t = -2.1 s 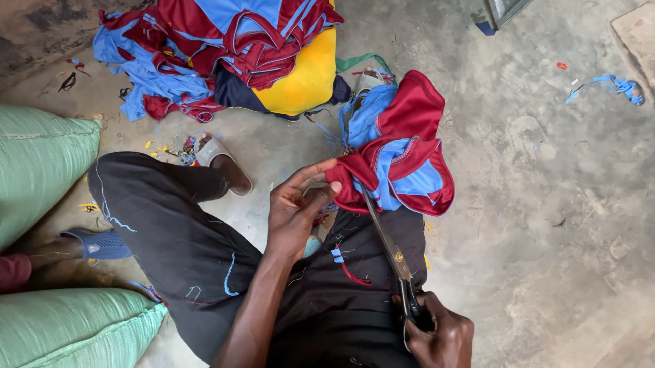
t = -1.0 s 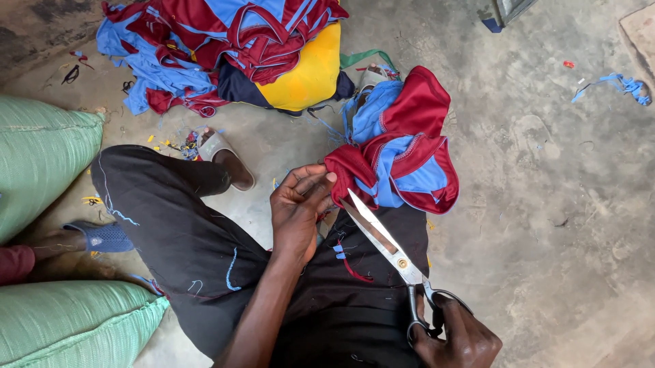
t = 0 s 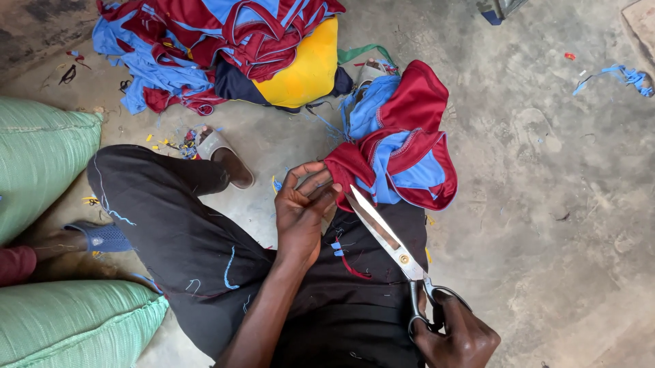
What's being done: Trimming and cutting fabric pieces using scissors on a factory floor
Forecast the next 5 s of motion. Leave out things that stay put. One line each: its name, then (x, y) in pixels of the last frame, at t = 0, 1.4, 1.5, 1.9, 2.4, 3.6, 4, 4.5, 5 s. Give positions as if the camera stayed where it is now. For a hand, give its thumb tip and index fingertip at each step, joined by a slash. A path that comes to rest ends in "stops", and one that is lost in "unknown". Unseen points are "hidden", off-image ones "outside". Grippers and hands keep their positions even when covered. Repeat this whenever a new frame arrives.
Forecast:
large black-handled scissors: (404, 260) (445, 260) (448, 268) (456, 272) (447, 277) (437, 243) (434, 234) (431, 238) (508, 234)
light blue and maroon jersey: (395, 141) (400, 134) (401, 133) (404, 134) (409, 137) (409, 135) (404, 134) (401, 135) (417, 192)
left hand: (338, 188)/(321, 168) (409, 207)/(411, 203) (409, 203)/(408, 203) (393, 208)/(402, 211) (382, 188)/(381, 189) (386, 154)/(383, 141) (363, 166)/(363, 159) (292, 143)/(295, 135) (438, 319)/(449, 289)
right hand: (427, 290)/(431, 297) (468, 323)/(469, 306) (469, 331)/(474, 308) (467, 326)/(477, 315) (468, 306)/(474, 320) (456, 302)/(461, 287) (454, 287)/(456, 279) (449, 296)/(453, 281) (451, 275)/(463, 288)

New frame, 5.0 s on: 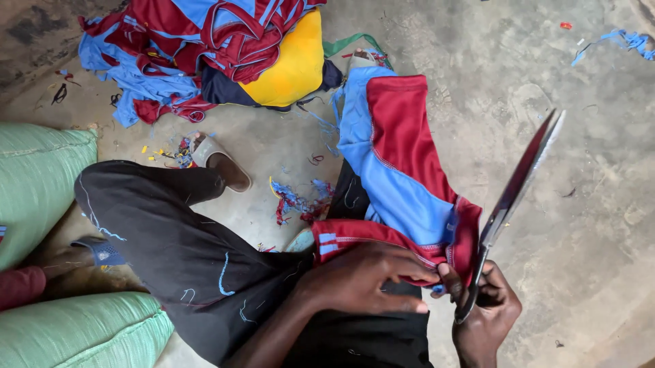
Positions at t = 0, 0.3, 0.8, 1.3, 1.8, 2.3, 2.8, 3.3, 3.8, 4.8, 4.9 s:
large black-handled scissors: (497, 220) (506, 219) outside (599, 162) (406, 220) (375, 252) (378, 251) (374, 248) (377, 245) (376, 233) (378, 240)
light blue and maroon jersey: (401, 184) (406, 195) (404, 190) (342, 167) (361, 167) (366, 171) (368, 171) (368, 172) (371, 172) (370, 158) (370, 158)
left hand: (425, 313)/(438, 281) (357, 109)/(348, 84) (268, 49)/(249, 39) (215, 94)/(213, 116) (271, 164)/(267, 148) (295, 187)/(273, 152) (319, 201)/(293, 152) (320, 205)/(287, 150) (330, 219)/(306, 158) (326, 181)/(286, 114) (325, 182)/(283, 116)
right hand: (442, 266)/(455, 277) (458, 281)/(470, 280) (560, 299)/(595, 294) (536, 200)/(533, 210) (388, 276)/(421, 282) (365, 312)/(407, 302) (373, 304)/(408, 305) (371, 298)/(406, 304) (378, 296)/(407, 300) (361, 285)/(401, 291) (363, 290)/(406, 297)

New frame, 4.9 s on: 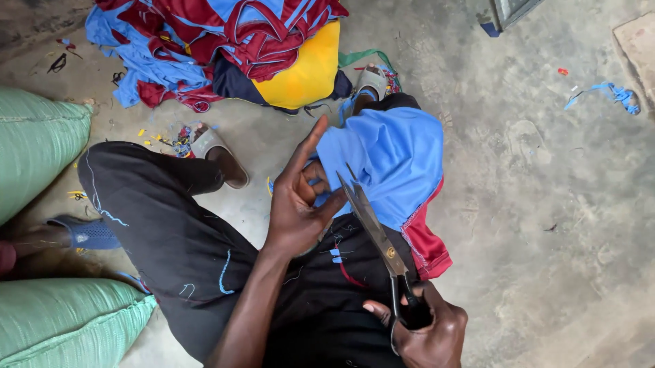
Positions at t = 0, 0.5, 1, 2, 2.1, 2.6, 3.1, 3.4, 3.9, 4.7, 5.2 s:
large black-handled scissors: (390, 252) (390, 248) (398, 240) (396, 218) (397, 218) (388, 224) (389, 225) (382, 222) (382, 224) (382, 234) (378, 254)
light blue and maroon jersey: (391, 172) (392, 171) (385, 172) (384, 168) (381, 168) (367, 164) (374, 169) (374, 170) (377, 173) stops
left hand: (354, 190)/(321, 120) (361, 204)/(324, 127) (374, 222)/(338, 142) (284, 172)/(304, 170) (314, 186)/(298, 149) (315, 171)/(230, 100) (294, 185)/(265, 206) (292, 191)/(261, 213) (279, 194)/(288, 181) (313, 208)/(306, 178) (304, 197)/(307, 188)
right hand: (370, 301)/(414, 313) (375, 298)/(414, 311) (377, 290)/(405, 304) (391, 277)/(403, 280) (392, 277)/(403, 281) (387, 277)/(398, 278) (389, 279)/(400, 278) (385, 283)/(395, 276) (389, 283)/(396, 281) (396, 294)/(399, 284) (405, 289)/(415, 289)

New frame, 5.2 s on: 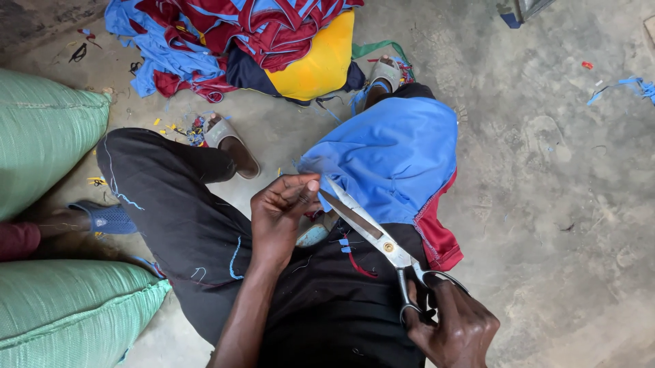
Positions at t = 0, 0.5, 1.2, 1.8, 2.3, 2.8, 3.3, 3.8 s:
large black-handled scissors: (388, 246) (386, 247) (403, 242) (393, 244) (387, 246) (410, 234) (406, 233) (399, 230)
left hand: (315, 186)/(318, 177) (327, 188)/(330, 183) (330, 192)/(328, 179) (322, 188)/(323, 192) (328, 193)/(313, 175) (309, 179)/(283, 158) (309, 185)/(267, 133) (315, 176)/(308, 157)
right hand: (414, 282)/(424, 282) (411, 303)/(420, 283) (430, 303)/(433, 287) (426, 299)/(425, 286) (399, 292)/(417, 288) (406, 279)/(425, 285) (404, 278)/(416, 282) (402, 282)/(411, 278)

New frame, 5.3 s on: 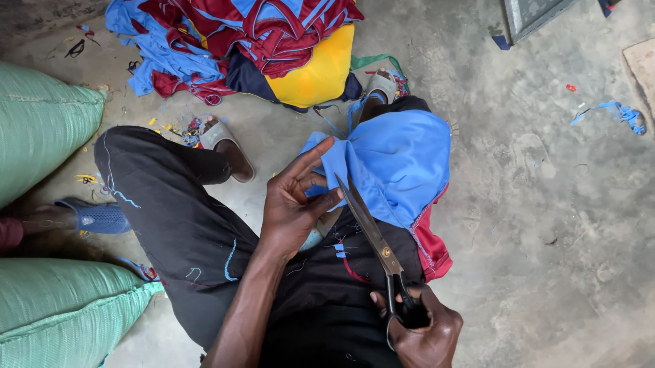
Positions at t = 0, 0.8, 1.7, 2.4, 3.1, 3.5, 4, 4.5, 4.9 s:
large black-handled scissors: (386, 252) (382, 240) (393, 175) (386, 185) (376, 191) (378, 189) (377, 188) (381, 190) (384, 192)
light blue and maroon jersey: (394, 172) (393, 172) (406, 154) (399, 150) (396, 156) stops
left hand: (345, 193)/(331, 143) (361, 205)/(338, 145) (372, 139)/(357, 79) (375, 153)/(347, 91) (356, 139)/(350, 105) (365, 148)/(345, 99) (361, 154)/(342, 99) (361, 160)/(344, 101) (360, 160)/(345, 100)
right hand: (375, 298)/(402, 306) (369, 288)/(398, 302) (370, 217)/(403, 238) (365, 226)/(397, 248) (356, 232)/(389, 253) (360, 230)/(389, 250) (360, 232)/(393, 251) (366, 231)/(397, 254) (368, 232)/(397, 257)

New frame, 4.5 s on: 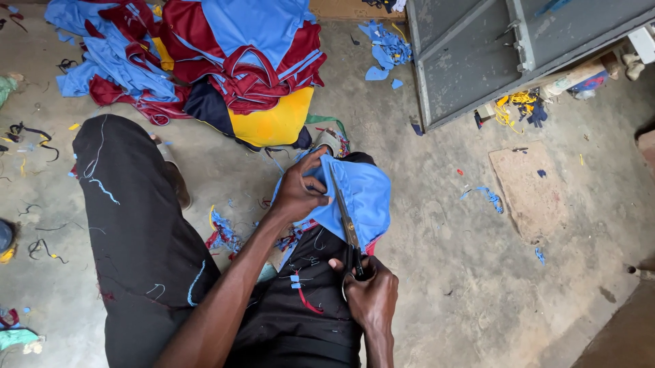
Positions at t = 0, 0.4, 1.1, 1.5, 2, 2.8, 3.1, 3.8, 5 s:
large black-handled scissors: (349, 226) (353, 228) (406, 212) (414, 232) (402, 239) (410, 88) (463, 100) (394, 166) (370, 253)
light blue and maroon jersey: (356, 200) (359, 202) (374, 212) (358, 206) (379, 216) (414, 148) (343, 94) (298, 81) (301, 174)
left hand: (331, 199)/(325, 148) (334, 198)/(327, 148) (359, 192)/(362, 167) (273, 140)/(265, 121) (346, 186)/(343, 167) (348, 178)/(357, 175) (338, 168)/(347, 163) (272, 179)/(277, 169) (295, 164)/(300, 160)
right hand: (333, 261)/(359, 283) (336, 262)/(359, 285) (379, 248)/(387, 258) (399, 270)/(408, 284) (380, 279)/(397, 291) (365, 159)/(380, 167) (387, 177)/(398, 185) (367, 214)/(370, 213) (377, 308)/(378, 297)

